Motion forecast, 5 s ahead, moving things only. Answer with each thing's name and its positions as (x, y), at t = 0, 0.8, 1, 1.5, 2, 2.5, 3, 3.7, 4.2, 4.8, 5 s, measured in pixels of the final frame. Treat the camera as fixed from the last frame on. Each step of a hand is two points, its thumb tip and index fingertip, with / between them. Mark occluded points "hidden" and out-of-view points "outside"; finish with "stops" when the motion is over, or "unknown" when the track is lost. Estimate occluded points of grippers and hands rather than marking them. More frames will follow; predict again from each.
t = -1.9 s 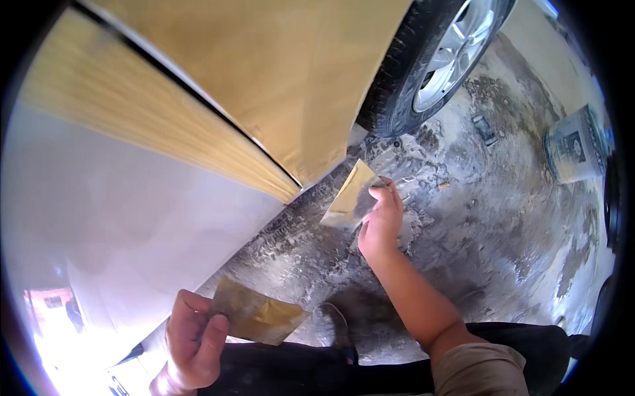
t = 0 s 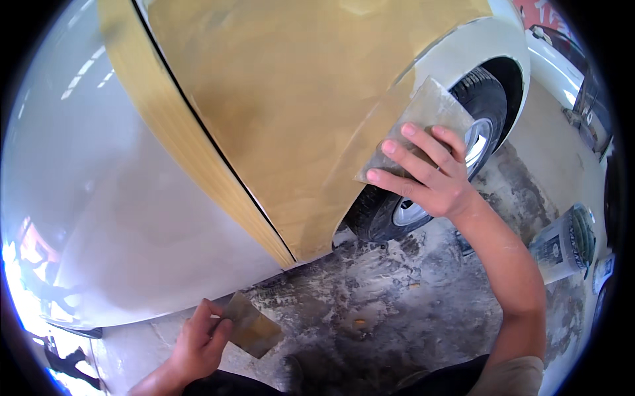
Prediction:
metal putty spreader with filler-coated edge: (417, 134) (436, 78) (438, 92) (424, 131) (410, 156) (410, 162) (401, 141) (407, 165) (471, 190) (564, 274) (571, 259)
metal plate with blob of yellow filler: (251, 326) (253, 322) (255, 320) (261, 324) (259, 330) (258, 333) (255, 333) (257, 330) (300, 318) (403, 287) (451, 263)
left hand: (228, 325)/(218, 318) (231, 318)/(222, 312) (234, 318)/(225, 312) (237, 320)/(228, 316) (236, 326)/(226, 320) (234, 330)/(224, 327) (233, 330)/(224, 326) (232, 328)/(224, 324) (270, 307)/(270, 310) (346, 257)/(354, 239) (408, 257)/(399, 226)
right hand: (396, 170)/(374, 170) (421, 117)/(396, 105) (421, 129)/(398, 119) (410, 167)/(388, 161) (392, 191)/(371, 189) (391, 200)/(373, 196) (383, 182)/(361, 176) (376, 205)/(364, 198) (445, 216)/(447, 208) (572, 281)/(574, 268) (582, 270)/(579, 255)

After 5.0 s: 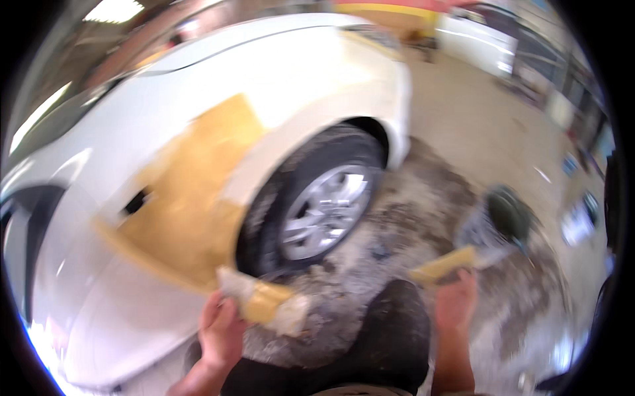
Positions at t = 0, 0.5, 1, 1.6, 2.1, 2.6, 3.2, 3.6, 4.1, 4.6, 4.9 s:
metal putty spreader with filler-coated edge: (443, 266) (387, 256) (336, 256) (322, 273) (314, 283) (367, 243) (306, 289) (364, 265) (281, 285) (269, 283) (268, 210)
metal plate with blob of yellow filler: (263, 301) (243, 298) (277, 292) (246, 286) (274, 292) (262, 284) (274, 288) (259, 272) (247, 272) (203, 278) (192, 327)
left hand: (226, 302)/(228, 288) (201, 308)/(206, 293) (239, 287)/(248, 275) (210, 289)/(213, 273) (240, 289)/(246, 280) (225, 285)/(229, 273) (239, 283)/(243, 270) (227, 281)/(229, 269) (234, 303)/(219, 294) (188, 310)/(172, 299) (176, 353)/(166, 339)
right hand: (463, 273)/(459, 259) (412, 252)/(403, 232) (369, 261)/(348, 232) (336, 281)/(327, 259) (337, 305)/(323, 265) (401, 244)/(387, 219) (326, 316)/(314, 281) (385, 257)/(377, 243) (276, 310)/(261, 297) (279, 302)/(258, 292) (270, 230)/(252, 226)

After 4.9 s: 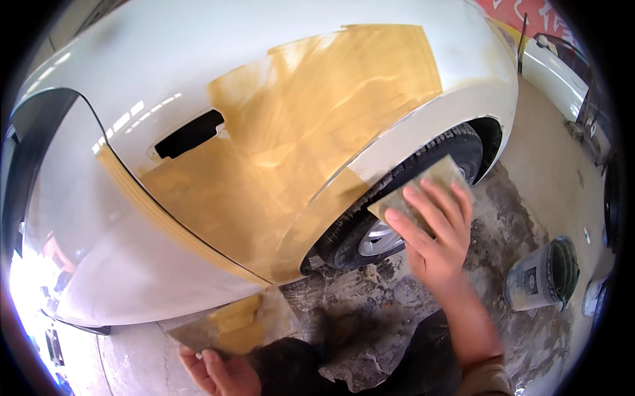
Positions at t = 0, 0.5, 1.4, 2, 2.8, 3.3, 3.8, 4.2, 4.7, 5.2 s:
metal putty spreader with filler-coated edge: (421, 196) (396, 155) (428, 176) (418, 144) (444, 123) (441, 139) (451, 141) (437, 138) (457, 199) (498, 274)
metal plate with blob of yellow filler: (236, 325) (232, 336) (228, 329) (228, 331) (236, 325) (231, 322) (238, 318) (232, 325) (254, 306) (267, 262)
left hand: (204, 358)/(192, 332) (193, 355)/(185, 328) (192, 347)/(186, 322) (209, 340)/(183, 332) (219, 339)/(191, 329) (213, 337)/(186, 327) (208, 334)/(188, 315) (215, 341)/(190, 331) (212, 325)/(198, 303) (187, 277)/(187, 248)
right hand: (410, 224)/(392, 212) (376, 189)/(363, 184) (403, 204)/(394, 193) (401, 169)/(387, 158) (433, 142)/(418, 128) (421, 157)/(410, 148) (437, 157)/(425, 145) (415, 160)/(408, 148) (453, 217)/(455, 202) (515, 275)/(508, 264)

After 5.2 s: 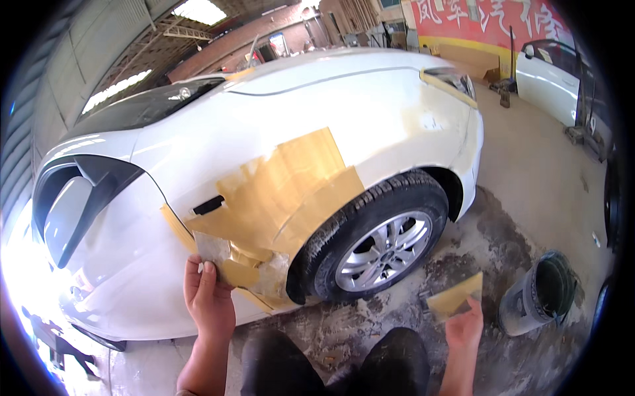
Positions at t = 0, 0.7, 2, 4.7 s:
metal putty spreader with filler-coated edge: (455, 298) (424, 201) (345, 167) (384, 176)
metal plate with blob of yellow filler: (241, 265) (169, 202) (160, 251) hidden
left hand: (204, 266)/(206, 255) (141, 221)/(135, 208) (134, 253)/(131, 235) (125, 242)/(113, 239)
right hand: (472, 298)/(467, 288) (429, 222)/(417, 208) (347, 190)/(323, 174) (365, 193)/(358, 184)

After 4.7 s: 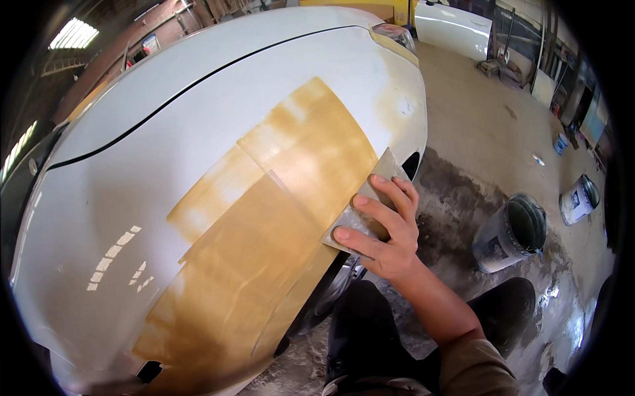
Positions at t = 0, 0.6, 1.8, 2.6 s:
metal putty spreader with filler-coated edge: (367, 205) (384, 229) (383, 235) (374, 235)
metal plate with blob of yellow filler: hidden (81, 372) (82, 377) (90, 395)
right hand: (342, 235)/(334, 232) (357, 256)/(350, 259) (357, 260)/(348, 260) (348, 266)/(338, 265)

